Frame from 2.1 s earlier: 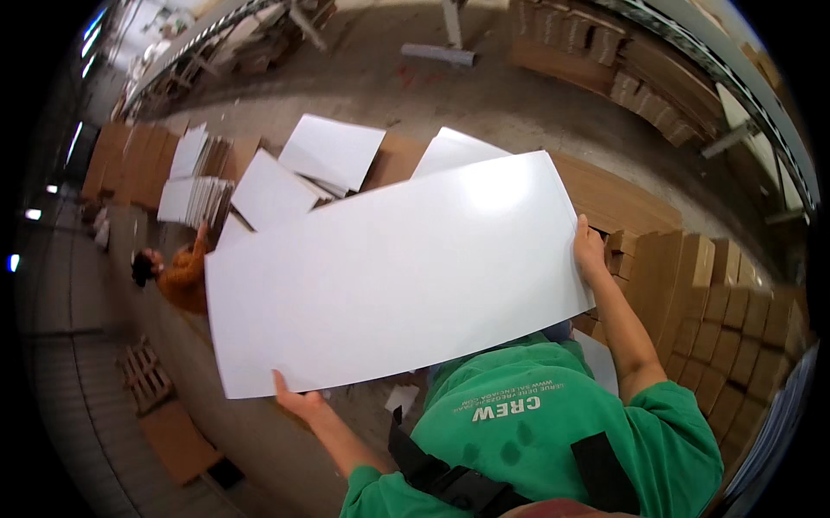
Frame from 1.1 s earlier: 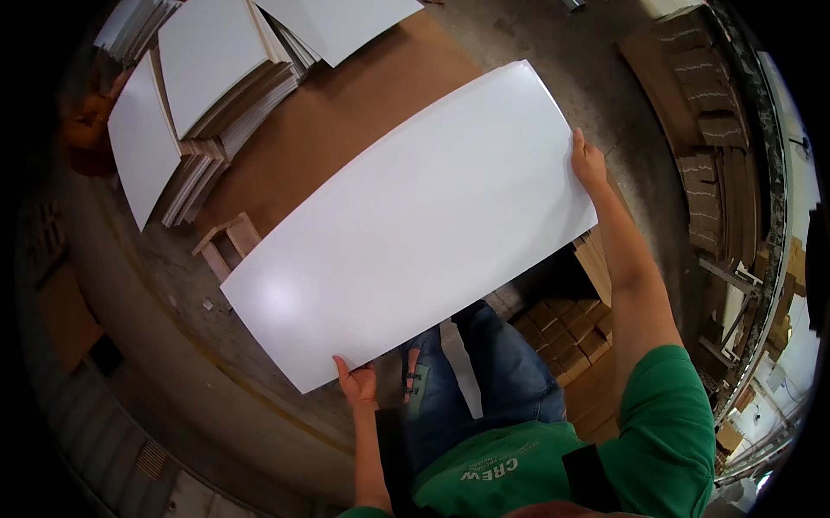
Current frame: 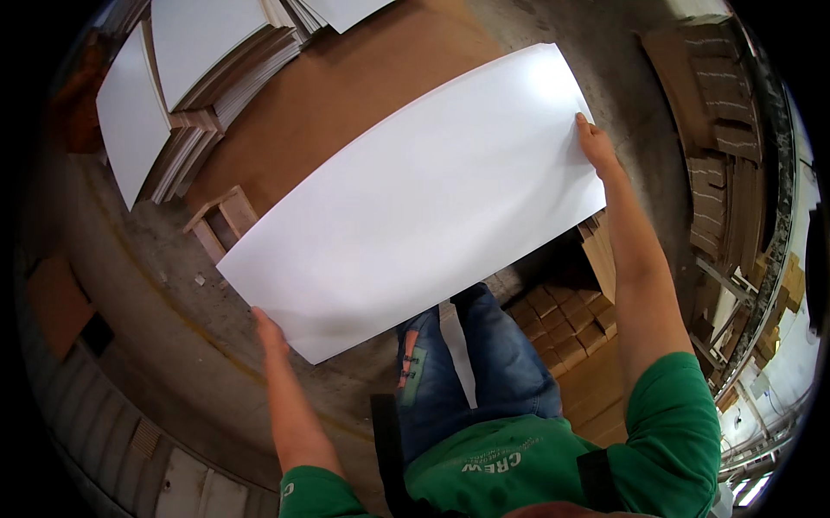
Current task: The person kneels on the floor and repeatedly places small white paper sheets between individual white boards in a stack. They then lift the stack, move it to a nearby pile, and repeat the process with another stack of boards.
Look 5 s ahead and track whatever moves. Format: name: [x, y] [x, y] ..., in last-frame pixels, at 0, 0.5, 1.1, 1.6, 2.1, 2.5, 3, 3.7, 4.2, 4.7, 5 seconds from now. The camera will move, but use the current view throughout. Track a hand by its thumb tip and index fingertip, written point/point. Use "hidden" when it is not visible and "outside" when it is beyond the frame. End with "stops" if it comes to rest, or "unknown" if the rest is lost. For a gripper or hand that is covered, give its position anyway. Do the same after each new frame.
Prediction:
long glossy white board: [423, 203] [448, 197] [434, 205] [391, 225] [464, 191] stops
left hand: [254, 309]/[266, 309] [360, 119]/[351, 122] [369, 115]/[366, 138] [278, 198]/[275, 212] [264, 206]/[260, 206] [436, 382]/[428, 378] [552, 388]/[525, 400] [712, 271]/[690, 255] [697, 137]/[672, 124] unknown
right hand: [579, 117]/[579, 127] [508, 261]/[489, 268] [482, 261]/[450, 269] [411, 295]/[401, 305] [450, 320]/[456, 316] [559, 371]/[554, 371] [590, 352]/[585, 354] [627, 325]/[620, 324] [701, 251]/[691, 252] [673, 337]/[663, 344] [672, 273]/[661, 276]

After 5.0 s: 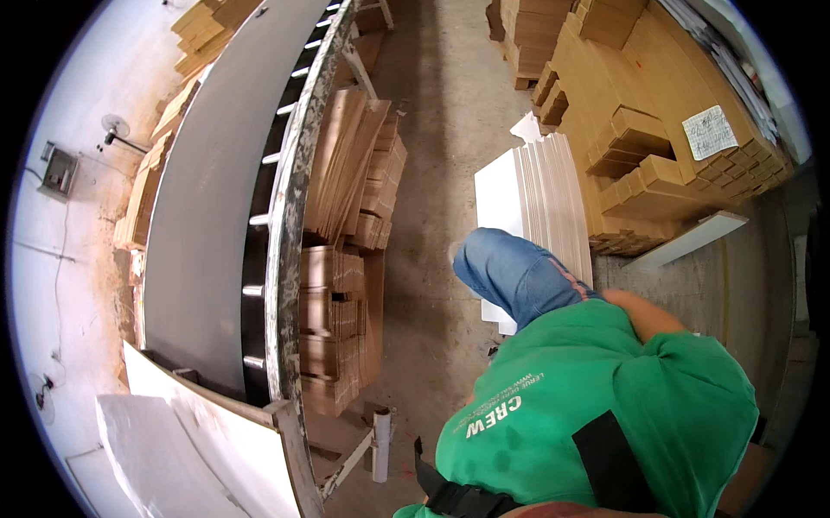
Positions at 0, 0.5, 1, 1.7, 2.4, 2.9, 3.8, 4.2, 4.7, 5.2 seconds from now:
left hand: [325, 423]/[332, 423] [334, 258]/[335, 271] [448, 141]/[434, 149] [451, 123]/[445, 122] [501, 158]/[494, 156] [480, 160]/[481, 160] [419, 163]/[413, 164] [504, 144]/[502, 143] [510, 150]/[509, 149] [511, 150]/[509, 150]
right hand: [596, 302]/[600, 301] [500, 242]/[500, 247] [548, 298]/[543, 303] [483, 255]/[477, 258] [527, 331]/[522, 334] [516, 333]/[512, 339] [414, 266]/[413, 268] [532, 246]/[534, 249] [526, 242]/[526, 248] [525, 244]/[526, 250]

